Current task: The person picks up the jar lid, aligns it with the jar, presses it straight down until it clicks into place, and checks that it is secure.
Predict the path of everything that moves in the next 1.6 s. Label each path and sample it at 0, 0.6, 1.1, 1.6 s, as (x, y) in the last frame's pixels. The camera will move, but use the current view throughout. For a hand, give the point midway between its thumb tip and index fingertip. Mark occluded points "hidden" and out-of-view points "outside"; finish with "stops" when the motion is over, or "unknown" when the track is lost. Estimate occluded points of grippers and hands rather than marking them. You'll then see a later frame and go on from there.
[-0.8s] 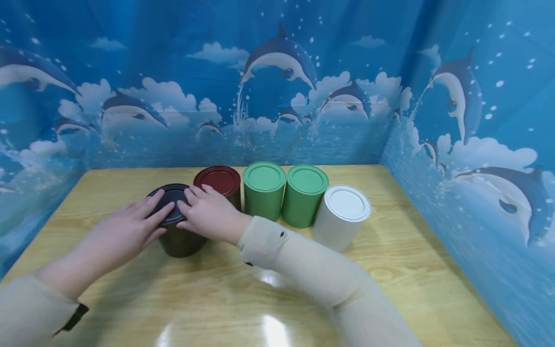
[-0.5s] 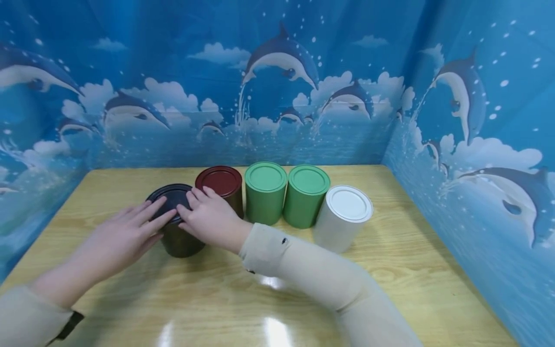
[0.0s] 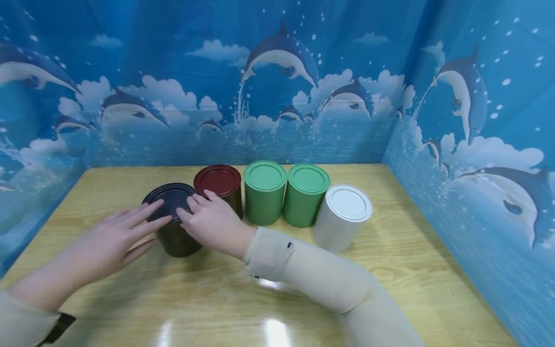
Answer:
left hand: (165, 232) (169, 224) (167, 218) (170, 216)

